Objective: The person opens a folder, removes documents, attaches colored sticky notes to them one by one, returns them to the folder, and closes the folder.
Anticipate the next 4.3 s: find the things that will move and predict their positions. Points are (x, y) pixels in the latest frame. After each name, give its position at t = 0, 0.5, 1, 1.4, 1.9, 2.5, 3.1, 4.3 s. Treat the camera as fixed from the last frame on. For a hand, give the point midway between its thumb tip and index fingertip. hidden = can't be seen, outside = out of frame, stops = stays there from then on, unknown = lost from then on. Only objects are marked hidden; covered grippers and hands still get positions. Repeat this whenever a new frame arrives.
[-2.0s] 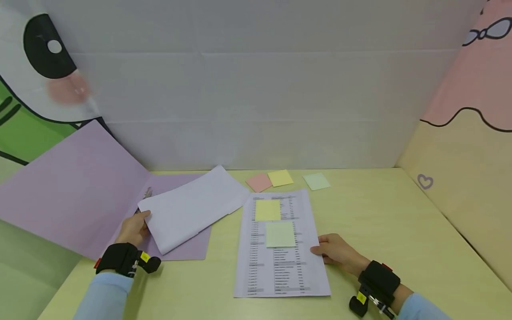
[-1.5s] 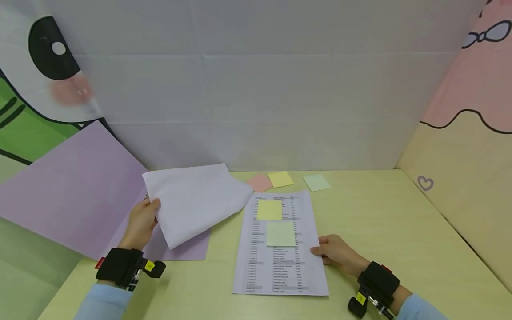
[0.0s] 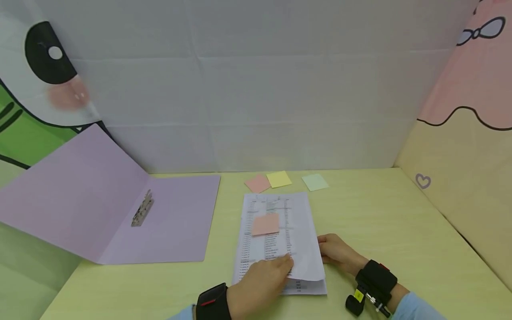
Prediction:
purple folder with metal clip: (123, 215) (123, 215) (123, 215) (123, 215) (123, 215) (123, 213) (132, 220) (170, 241)
printed sheets with pink sticky note: (279, 237) (280, 240) (280, 241) (280, 241) (282, 245) (283, 242) (284, 237) (258, 228)
left hand: (283, 270) (286, 276) (272, 260) (257, 257) (256, 261) (174, 232) (181, 239) (212, 270)
right hand: (302, 245) (301, 238) (298, 245) (298, 244) (296, 246) (298, 243) (299, 239) (275, 234)

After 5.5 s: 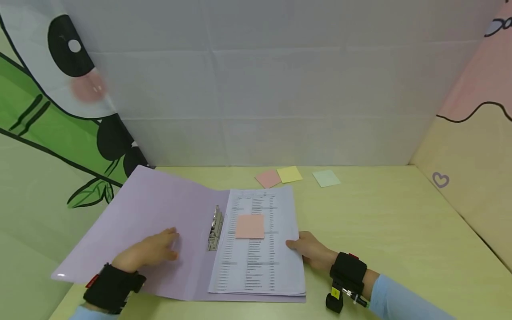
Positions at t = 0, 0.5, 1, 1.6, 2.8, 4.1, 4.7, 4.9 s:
purple folder with metal clip: (202, 238) (230, 245) (257, 253) stops
printed sheets with pink sticky note: (258, 239) (288, 244) (315, 255) (321, 256) (327, 245) (318, 257) stops
left hand: (173, 245) (197, 260) (225, 260) (257, 247) (266, 233) unknown
right hand: (276, 239) (303, 243) (331, 251) (337, 252) (293, 235) (288, 244) stops

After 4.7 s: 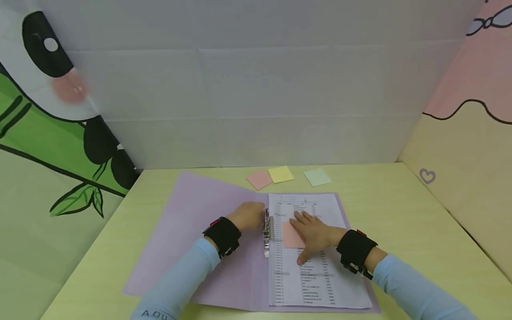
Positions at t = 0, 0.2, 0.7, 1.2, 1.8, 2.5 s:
left hand: (255, 220) (259, 210) (260, 212) (256, 234) (259, 236) unknown

